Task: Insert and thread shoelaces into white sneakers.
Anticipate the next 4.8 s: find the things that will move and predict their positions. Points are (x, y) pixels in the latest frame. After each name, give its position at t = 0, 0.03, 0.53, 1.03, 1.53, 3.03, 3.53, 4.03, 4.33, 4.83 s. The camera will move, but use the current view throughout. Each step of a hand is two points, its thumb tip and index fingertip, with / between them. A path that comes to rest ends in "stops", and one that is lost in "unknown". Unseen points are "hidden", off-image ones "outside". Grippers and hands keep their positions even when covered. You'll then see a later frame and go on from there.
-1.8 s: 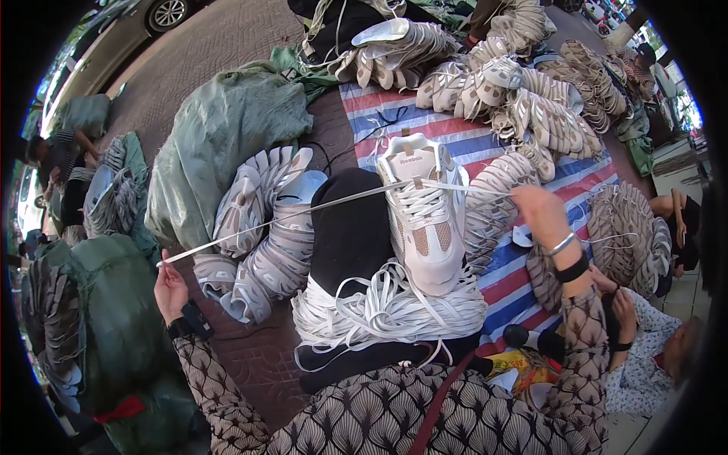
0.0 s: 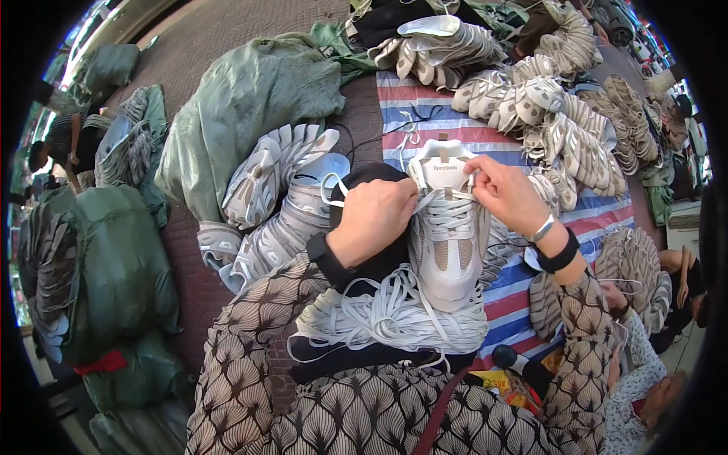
left hand: (412, 200)/(407, 199) (414, 201)/(409, 199) (415, 198)/(413, 194) (445, 86)/(436, 79) (469, 36)/(476, 53) (465, 70)/(484, 94) (234, 77)/(251, 55) (281, 180)/(284, 166) (407, 194)/(404, 185) (402, 176)/(405, 163)
right hand: (477, 192)/(469, 172) (478, 193)/(470, 174) (476, 208)/(480, 200) (445, 83)/(442, 94) (484, 76)/(468, 90) (487, 119)/(481, 131) (645, 174)/(640, 168) (564, 198)/(554, 197) (488, 185)/(486, 201) (475, 186)/(483, 190)

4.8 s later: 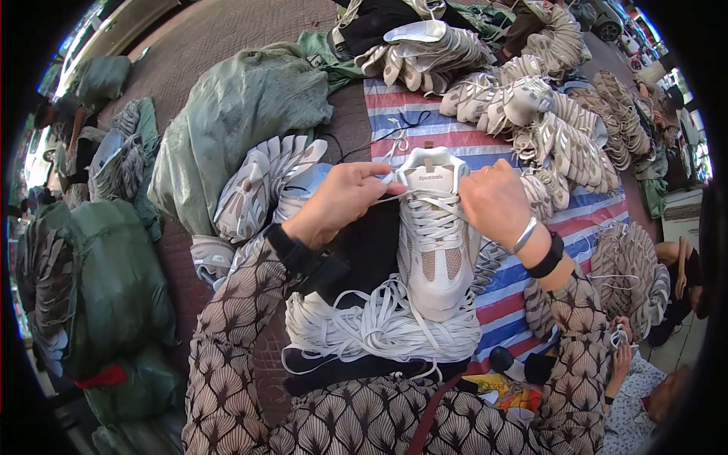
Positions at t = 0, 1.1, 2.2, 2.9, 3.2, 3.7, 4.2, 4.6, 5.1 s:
left hand: (390, 187)/(394, 173) (398, 198)/(399, 192) (404, 202)/(402, 197) (431, 143)/(426, 148) (446, 77)/(444, 84) (462, 70)/(469, 83) (460, 65)/(463, 72) (440, 74)/(445, 84) (271, 136)/(280, 127)
right hand: (465, 194)/(473, 197) (415, 195)/(411, 196) (475, 204)/(470, 189) (451, 154)/(453, 154) (441, 82)/(434, 87) (464, 43)/(452, 39) (466, 101)/(450, 114) (522, 68)/(503, 64) (564, 151)/(549, 136)

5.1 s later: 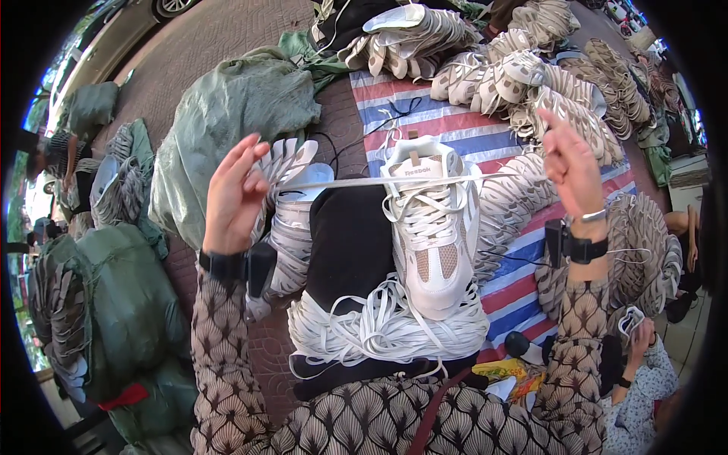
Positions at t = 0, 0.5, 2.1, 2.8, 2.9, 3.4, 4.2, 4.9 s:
left hand: (245, 152)/(254, 141) (305, 194)/(315, 189) (407, 158)/(405, 162) (393, 214)/(386, 195) (391, 221)/(386, 202) (387, 212)/(383, 200) (390, 232)/(386, 221) (366, 173)/(378, 162)
right hand: (554, 125)/(536, 110) (461, 178)/(440, 164) (443, 135)/(442, 141) (460, 190)/(453, 176) (454, 193)/(454, 184) (461, 210)/(460, 191) (449, 224)/(448, 216) (461, 150)/(443, 149)

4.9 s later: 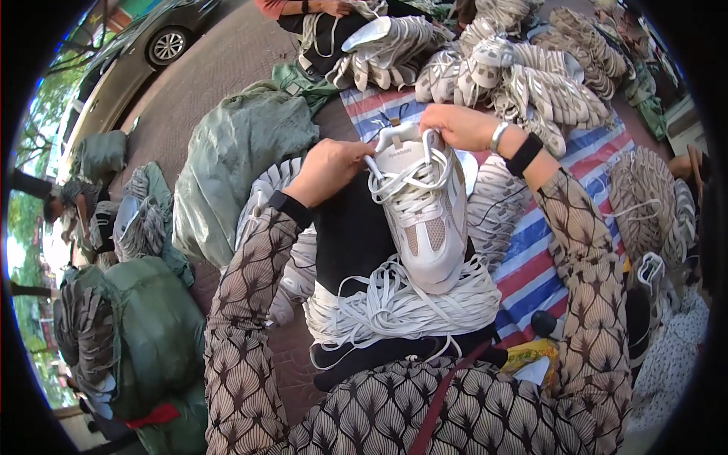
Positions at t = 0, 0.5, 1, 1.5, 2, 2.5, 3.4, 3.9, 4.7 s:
white and beige sneaker upper: (419, 207) (424, 206) (418, 211) (423, 186) (410, 164) (421, 173) hidden hidden hidden
flat white shoelace: (412, 184) (411, 182) (404, 183) (396, 184) (387, 152) (397, 163) hidden hidden hidden
white and beige sneaker upper: hidden hidden hidden hidden (420, 222) (418, 225) (414, 175) (422, 203) (408, 196)
left hand: (361, 166)/(370, 155) (352, 149)/(366, 134) (410, 139)/(412, 131) (441, 294)/(459, 236) (407, 213)/(403, 179) (409, 234)/(415, 200) (439, 267)/(449, 243) (425, 256)/(439, 224) (444, 315)/(448, 304)
right hand: (440, 131)/(425, 134) (463, 152)/(449, 137) (449, 165)/(437, 138) (450, 217)/(460, 182) (443, 221)/(448, 184) (436, 156)/(427, 166) (451, 141)/(450, 140) (468, 176)/(466, 164) (481, 291)/(481, 289)

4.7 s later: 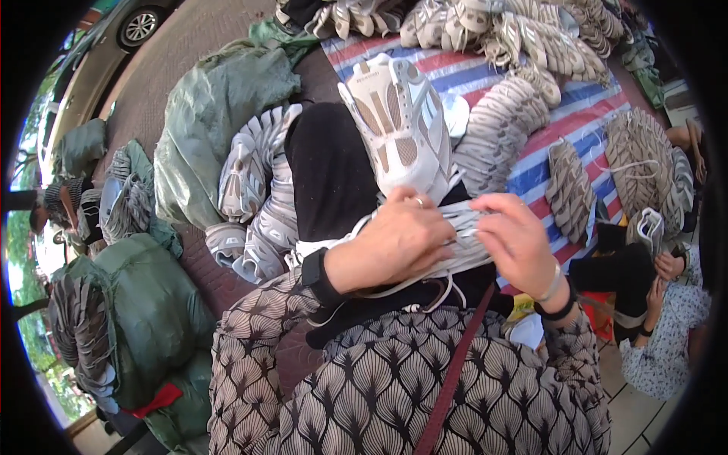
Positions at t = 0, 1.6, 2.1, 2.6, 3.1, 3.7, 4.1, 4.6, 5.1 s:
white and beige sneaker upper: (400, 127) (400, 127) (400, 127) (400, 127) (408, 135) (416, 137) stops
flat white shoelace: (464, 227) (437, 135) (401, 136) (419, 153) (417, 134) (416, 135) (409, 134) stops
left hand: (443, 258)/(447, 245) (502, 295)/(528, 261) (281, 171)/(278, 152) (402, 164)/(398, 154) (408, 159)/(399, 137) unknown
right hand: (483, 231)/(483, 227) (468, 143)/(456, 143) (426, 135)/(425, 128) (427, 154)/(426, 154) (430, 131)/(433, 128) (430, 132)/(432, 130) (425, 131)/(424, 126) (417, 128)/(409, 115) (534, 122)/(527, 121)

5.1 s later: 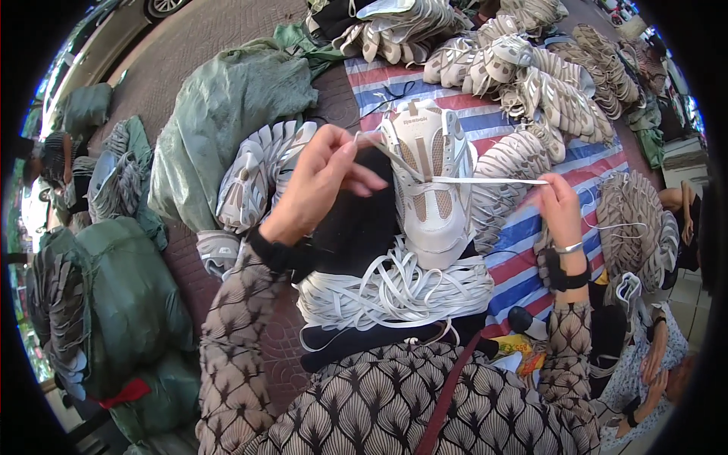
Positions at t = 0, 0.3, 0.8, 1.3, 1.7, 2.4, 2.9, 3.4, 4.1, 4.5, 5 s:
flat white shoelace: (432, 179) (435, 181) (415, 175) (416, 182) (434, 182) (432, 183) (433, 184) (432, 185) (430, 185) (427, 185) (427, 197)
left hand: (358, 151)/(354, 157) (223, 166)/(219, 165) (89, 307)/(85, 295) (183, 189)/(175, 170) (399, 171)/(399, 157) (405, 192)/(397, 196) (407, 196)/(401, 195) (405, 199)/(399, 191) (401, 197)/(398, 193) (400, 189)/(405, 167) (405, 198)/(398, 189)
right hand: (544, 187)/(537, 185) (602, 194)/(598, 191) (666, 194)/(664, 185) (603, 151)/(597, 136) (482, 164)/(473, 154) (470, 174)/(467, 174) (461, 188)/(461, 190) (464, 175)/(463, 181) (456, 188)/(461, 192) (455, 184)/(458, 168) (455, 206)/(453, 183)

